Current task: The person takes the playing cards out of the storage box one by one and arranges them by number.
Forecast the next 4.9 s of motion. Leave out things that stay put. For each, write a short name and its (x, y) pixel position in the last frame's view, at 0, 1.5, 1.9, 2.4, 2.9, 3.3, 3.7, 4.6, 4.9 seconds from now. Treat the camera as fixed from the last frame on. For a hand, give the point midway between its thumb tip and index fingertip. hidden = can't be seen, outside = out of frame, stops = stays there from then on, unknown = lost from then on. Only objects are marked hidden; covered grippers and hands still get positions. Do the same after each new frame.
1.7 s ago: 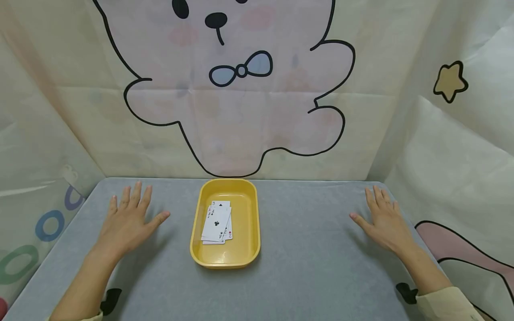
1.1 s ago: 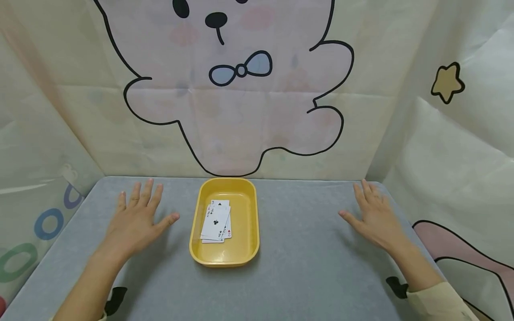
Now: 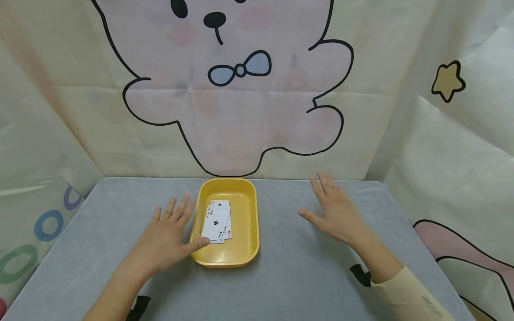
left hand: (203, 219) (208, 238) unknown
right hand: (310, 195) (230, 209) (217, 211) (212, 221) (214, 226) (213, 228) (213, 226) (215, 220) (219, 217)

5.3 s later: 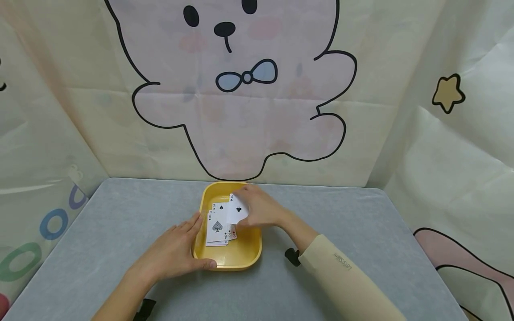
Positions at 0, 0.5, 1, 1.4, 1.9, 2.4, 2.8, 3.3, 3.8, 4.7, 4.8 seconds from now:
ace of clubs playing card: (239, 209) (260, 201) (277, 198) (279, 205) (278, 210) stops
right hand: (236, 210) (259, 201) (277, 199) (280, 205) (278, 212) (280, 213) (282, 201) (271, 198) (255, 201) (221, 214) (218, 216)

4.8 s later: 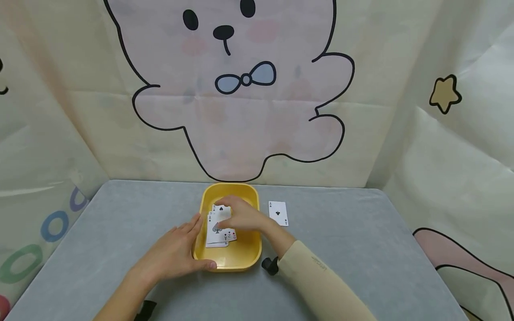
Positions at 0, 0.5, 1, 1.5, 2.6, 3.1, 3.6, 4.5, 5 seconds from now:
ace of spades playing card: (217, 228) (217, 228) (216, 228) (218, 228) (225, 217) (237, 209) (254, 204) (288, 201) (297, 203)
right hand: (217, 217) (212, 229) (214, 232) (216, 232) (224, 220) (236, 211) (253, 205) (289, 203) (298, 205)

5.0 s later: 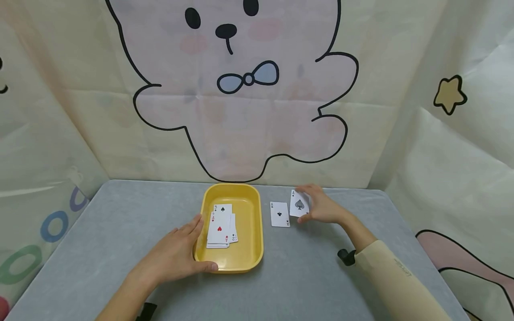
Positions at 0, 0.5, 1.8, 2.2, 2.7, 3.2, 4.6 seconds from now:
right hand: (300, 206) (302, 212) (303, 211) (300, 204) (287, 196) (268, 194) (219, 213)

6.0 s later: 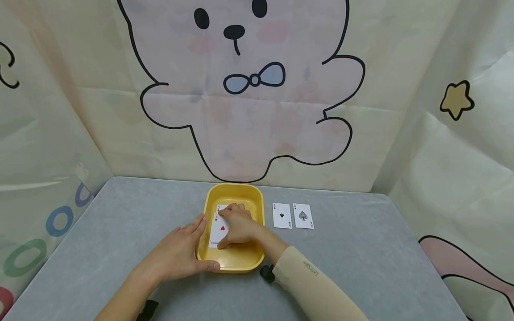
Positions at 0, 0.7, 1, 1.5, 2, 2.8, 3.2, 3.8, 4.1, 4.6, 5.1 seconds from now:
ace of hearts playing card: (222, 228) (222, 225) (221, 224) (225, 218) (239, 212) (258, 209) (271, 209) (290, 208) (300, 209) (318, 211) (322, 217)
right hand: (220, 231) (219, 227) (218, 226) (222, 220) (236, 213) (257, 210) (269, 210) (291, 208) (301, 209) (318, 212) (323, 218)

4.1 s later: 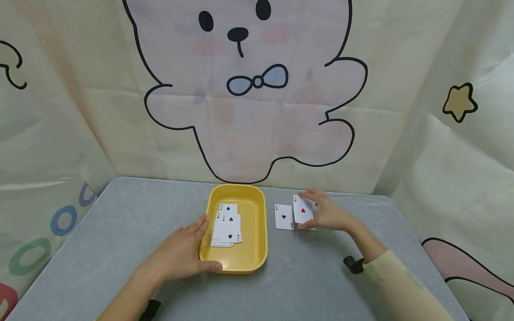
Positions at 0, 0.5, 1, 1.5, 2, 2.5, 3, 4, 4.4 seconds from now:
ace of hearts playing card: (303, 210) (321, 213) (324, 218) stops
right hand: (304, 211) (321, 214) (325, 220) (327, 220) (327, 207) (317, 203) (296, 202) (252, 211) (238, 214)

